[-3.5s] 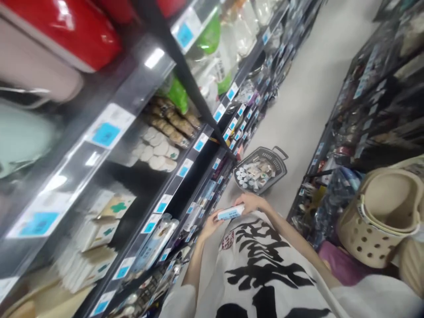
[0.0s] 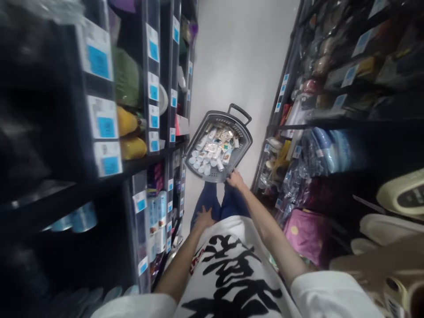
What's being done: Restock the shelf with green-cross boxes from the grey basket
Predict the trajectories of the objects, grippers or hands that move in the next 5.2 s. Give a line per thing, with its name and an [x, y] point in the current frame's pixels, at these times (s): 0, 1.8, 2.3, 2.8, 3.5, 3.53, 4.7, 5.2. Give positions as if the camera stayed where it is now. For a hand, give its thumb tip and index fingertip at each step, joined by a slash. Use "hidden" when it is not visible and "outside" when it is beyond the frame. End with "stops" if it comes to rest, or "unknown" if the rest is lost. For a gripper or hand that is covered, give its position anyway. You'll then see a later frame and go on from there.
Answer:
green-cross box: hidden hidden [160, 313] outside outside outside outside outside

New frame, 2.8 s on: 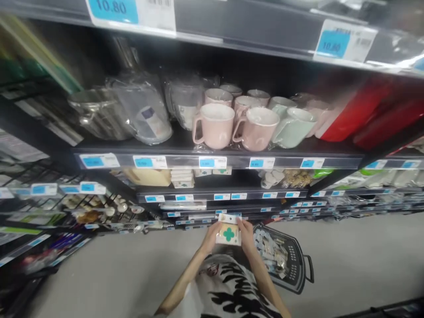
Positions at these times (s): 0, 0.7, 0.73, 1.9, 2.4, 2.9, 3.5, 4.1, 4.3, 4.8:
green-cross box: [229, 231] [246, 243] [246, 243] [243, 238] [245, 234] [228, 177] [224, 171] [224, 169] stops
left hand: [223, 225]/[227, 227] [243, 232]/[244, 236] [243, 231]/[244, 235] [240, 232]/[240, 227] [241, 239]/[248, 224] [225, 184]/[227, 170] [218, 178]/[220, 167] [217, 178]/[223, 165] [218, 178]/[222, 164] [217, 177]/[220, 164]
right hand: [236, 219]/[234, 228] [259, 230]/[253, 237] [259, 230]/[253, 237] [246, 230]/[241, 230] [252, 228]/[247, 226] [263, 230]/[259, 227] [265, 232]/[262, 230] [269, 232]/[265, 229] stops

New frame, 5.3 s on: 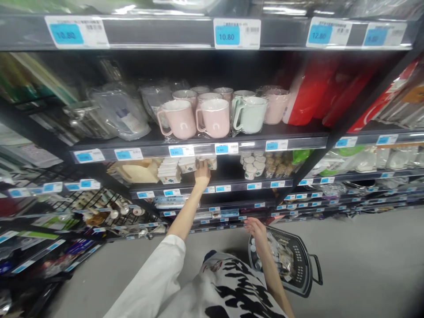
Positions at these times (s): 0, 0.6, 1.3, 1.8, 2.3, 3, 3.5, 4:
left hand: [208, 169]/[206, 160] [207, 169]/[208, 169] [228, 257]/[222, 264] unknown
right hand: [250, 220]/[248, 220] [252, 220]/[250, 221] [250, 224]/[248, 225] [234, 242]/[234, 242] [245, 257]/[245, 257] [291, 278]/[291, 282] [288, 262]/[285, 260] [271, 252]/[270, 253]

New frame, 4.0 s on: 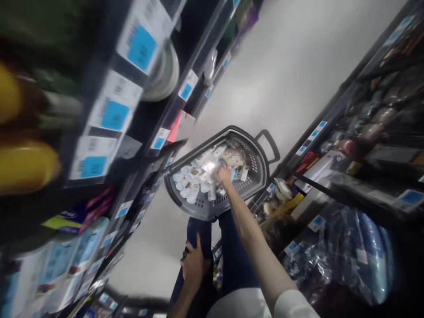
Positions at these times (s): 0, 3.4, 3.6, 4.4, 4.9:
left hand: [205, 255]/[197, 234] outside unknown

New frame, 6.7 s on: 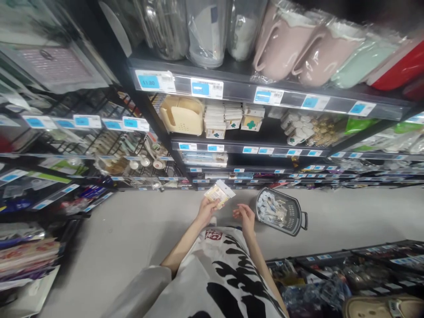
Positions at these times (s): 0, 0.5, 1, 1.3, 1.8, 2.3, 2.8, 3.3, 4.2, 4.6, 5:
green-cross box: [219, 194] [228, 205] [229, 205] [228, 206] [233, 207] [234, 208] [232, 207] [223, 211] [242, 192] [258, 134] [257, 123]
left hand: [220, 199]/[219, 194] [222, 207]/[231, 206] [217, 199]/[219, 195] [219, 202]/[217, 200] [225, 207]/[223, 202] [224, 209]/[222, 205] [222, 209]/[219, 205] [223, 205]/[224, 204] [239, 193]/[241, 194] [258, 132]/[259, 130] [256, 124]/[258, 119]

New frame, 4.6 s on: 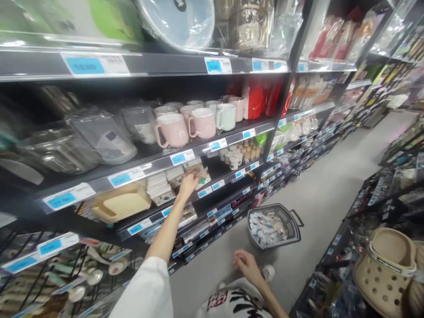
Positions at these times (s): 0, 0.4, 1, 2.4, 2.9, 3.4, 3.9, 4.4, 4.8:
green-cross box: [201, 178] [198, 169] stops
left hand: [199, 176]/[200, 174] [196, 170]/[197, 166] [196, 169]/[197, 163] [198, 173]/[201, 165] [200, 174]/[201, 166] [199, 175]/[202, 168] [201, 176]/[202, 167] [200, 175]/[202, 168] [200, 177]/[204, 174]
right hand: [234, 255]/[233, 257] [241, 249]/[239, 254] [242, 248]/[240, 253] [239, 249]/[237, 254] stops

